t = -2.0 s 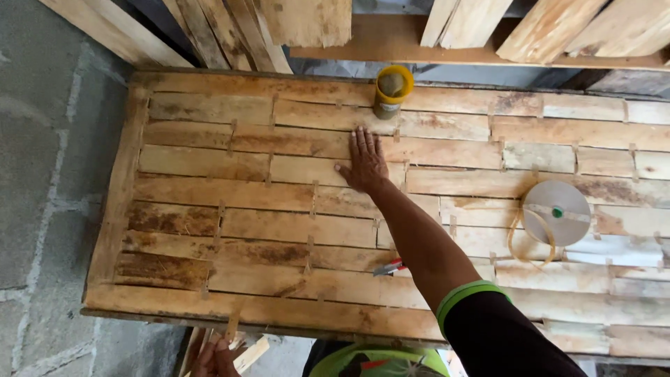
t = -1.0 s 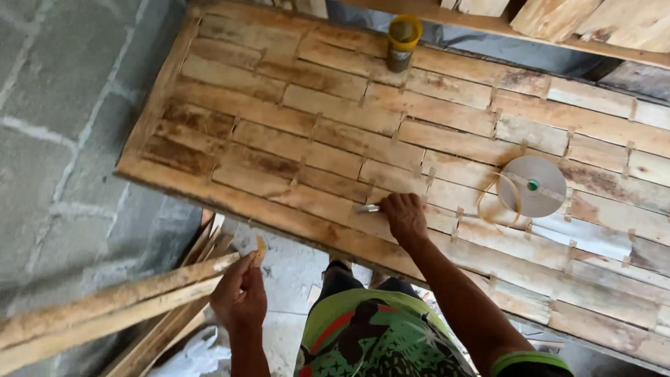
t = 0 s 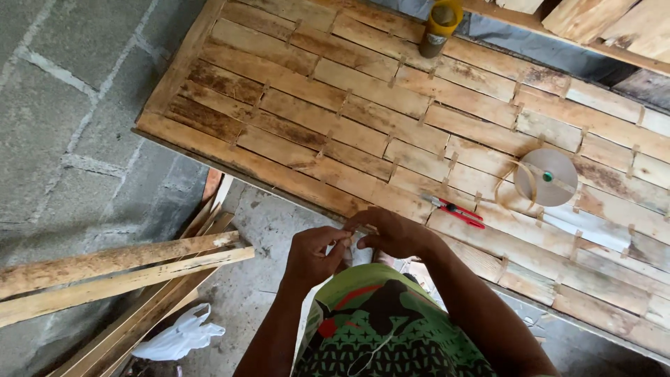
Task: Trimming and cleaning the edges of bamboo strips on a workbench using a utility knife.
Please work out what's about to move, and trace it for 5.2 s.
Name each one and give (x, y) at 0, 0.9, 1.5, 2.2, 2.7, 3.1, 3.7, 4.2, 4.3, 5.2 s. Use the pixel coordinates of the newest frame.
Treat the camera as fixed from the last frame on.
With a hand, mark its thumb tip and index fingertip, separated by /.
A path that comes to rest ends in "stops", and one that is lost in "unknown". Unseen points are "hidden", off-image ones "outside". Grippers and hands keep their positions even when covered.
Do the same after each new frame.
strip of brown tape: (347, 241) (329, 214) (311, 199) (332, 206) (346, 208) (350, 200) (376, 192) (377, 146) (377, 146) (376, 159)
left hand: (346, 241)/(346, 235) (311, 196)/(314, 187) (290, 186)/(294, 184) (330, 213)/(332, 207) (343, 213)/(344, 207) (352, 209)/(346, 187) (370, 199)/(368, 196) (380, 144)/(373, 157) (380, 142)/(372, 154) (379, 142)/(369, 150)
right hand: (360, 246)/(347, 229) (345, 219)/(346, 215) (328, 221)/(336, 200) (337, 210)/(336, 200) (350, 212)/(351, 204) (357, 217)/(357, 209) (388, 184)/(389, 184) (391, 134)/(388, 135) (389, 132)/(387, 133) (387, 131)/(399, 125)

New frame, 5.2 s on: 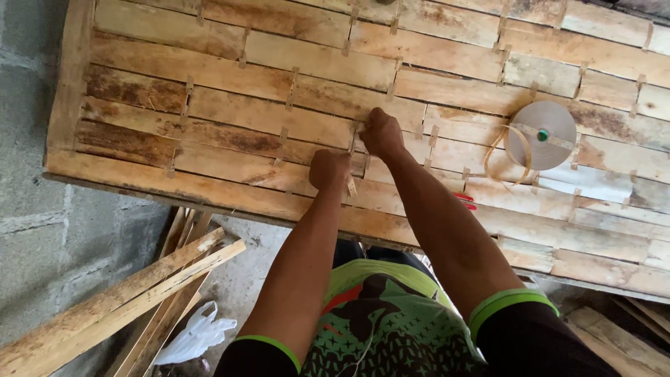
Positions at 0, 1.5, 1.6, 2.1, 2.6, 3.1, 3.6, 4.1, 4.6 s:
red utility knife: (464, 200) (432, 201) (429, 200) (398, 175) (379, 161) (375, 162) (414, 168) (442, 187) (444, 197)
strip of brown tape: (351, 173) (348, 181) (348, 181) (350, 181) (351, 179) (352, 179) (310, 185) (286, 259) (264, 284)
left hand: (349, 155)/(340, 165) (349, 158)/(340, 173) (348, 160)/(341, 171) (344, 160)/(343, 165) (346, 159)/(346, 164) (347, 158)/(347, 163) (303, 170)/(304, 170) (272, 246)/(272, 244) (263, 282)/(264, 279)
right hand: (358, 136)/(370, 123) (442, 223)/(446, 208) (441, 218)/(444, 210) (411, 192)/(413, 185) (392, 175)/(391, 169) (390, 174)/(390, 170) (421, 191)/(428, 184) (426, 216)/(450, 200) (325, 205)/(337, 168)

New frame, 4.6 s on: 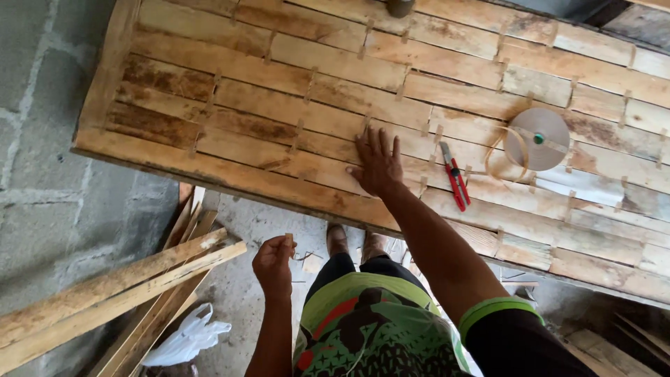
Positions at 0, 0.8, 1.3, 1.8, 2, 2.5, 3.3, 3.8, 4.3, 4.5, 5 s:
strip of brown tape: (289, 242) (347, 214) (341, 213) (330, 203) (354, 209) (376, 180) (374, 164) (376, 164) (375, 164) (374, 165) (371, 174)
left hand: (288, 239)/(288, 238) (346, 225)/(348, 221) (331, 214)/(342, 205) (326, 195)/(341, 198) (347, 204)/(354, 205) (375, 188)/(376, 198) (374, 167)/(378, 185) (375, 166)/(379, 186) (375, 170)/(377, 185) (376, 170)/(377, 185) (367, 168)/(371, 178)
right hand: (347, 170)/(358, 135) (354, 221)/(344, 207) (350, 238)/(348, 227) (346, 257)/(343, 243) (366, 213)/(367, 205) (384, 171)/(382, 157) (375, 146)/(378, 140) (377, 154)/(380, 133) (380, 152)/(392, 137) (377, 151)/(392, 135) (443, 173)/(457, 159)

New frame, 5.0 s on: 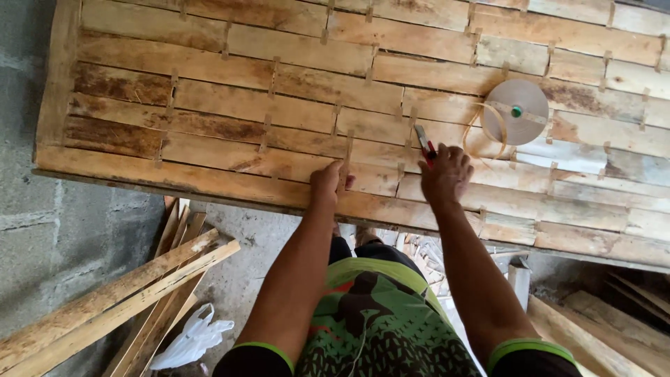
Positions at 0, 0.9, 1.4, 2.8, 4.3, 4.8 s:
red utility knife: (428, 152) (368, 169) (368, 172) (434, 168) stops
strip of brown tape: (347, 165) (340, 178) (340, 180) (278, 259) (368, 200) (398, 167)
left hand: (342, 160)/(347, 169) (342, 162)/(348, 166) (343, 162)/(347, 168) (266, 251)/(276, 246) (368, 197)/(370, 197) (406, 166)/(390, 138)
right hand: (419, 161)/(433, 145) (378, 183)/(381, 175) (379, 184)/(381, 178) (341, 201)/(354, 166) (374, 195)/(377, 188) (412, 169)/(416, 163)

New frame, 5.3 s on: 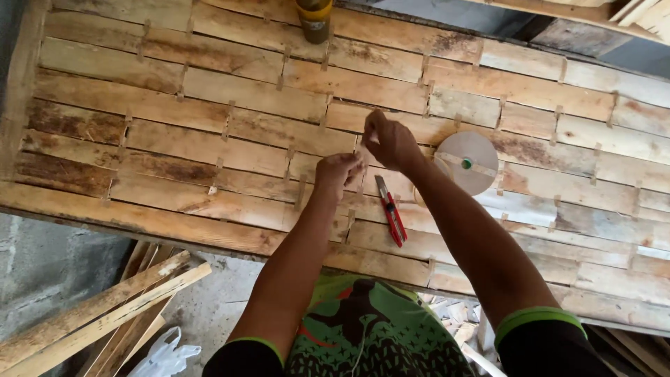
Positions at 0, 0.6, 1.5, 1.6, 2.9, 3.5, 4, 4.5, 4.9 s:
red utility knife: (390, 210) (390, 210) (390, 210) (390, 210) (390, 210) (376, 197) (388, 134) (373, 130) (371, 128)
strip of brown tape: (360, 154) (355, 135) (351, 135) (351, 136) (348, 138) (350, 147) stops
left hand: (360, 156)/(362, 163) (354, 131)/(355, 138) (352, 131)/(352, 147) (350, 133)/(350, 146) (346, 133)/(347, 142) stops
right hand: (365, 143)/(372, 129) (356, 111)/(358, 101) (356, 122)/(364, 96) (358, 123)/(370, 109) (358, 134)/(364, 112) (379, 211)/(391, 202) (401, 144)/(406, 141) (388, 135)/(386, 130) (385, 135)/(381, 128)

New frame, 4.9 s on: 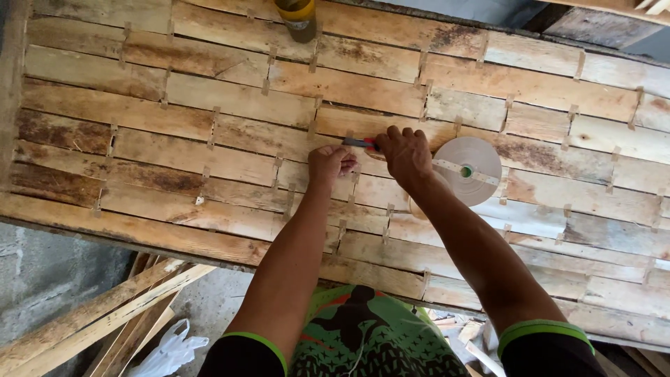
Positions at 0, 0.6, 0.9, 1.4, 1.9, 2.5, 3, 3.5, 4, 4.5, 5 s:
red utility knife: (368, 145) (367, 145) (384, 140) (360, 259) (378, 248) stops
strip of brown tape: (349, 158) (350, 159) (347, 158) (283, 206) (252, 270) (243, 282) (249, 272) (331, 272) (336, 302) (283, 314) (273, 321)
left hand: (347, 147)/(349, 151) (347, 148)/(348, 152) (337, 146)/(340, 149) (267, 196)/(281, 196) (229, 270)/(246, 261) (216, 283)/(235, 271) (223, 272)/(238, 264) (325, 265)/(328, 261) (333, 296)/(337, 296) (284, 311)/(290, 308) (278, 321)/(282, 295)
right hand: (385, 151)/(381, 144) (385, 154)/(380, 144) (399, 154)/(397, 148) (377, 252)/(371, 246) (358, 166)/(372, 139) (346, 150)/(381, 112) (357, 172)/(393, 112) (335, 279)/(331, 263) (338, 307)/(336, 303) (284, 323)/(288, 320) (272, 344)/(275, 339)

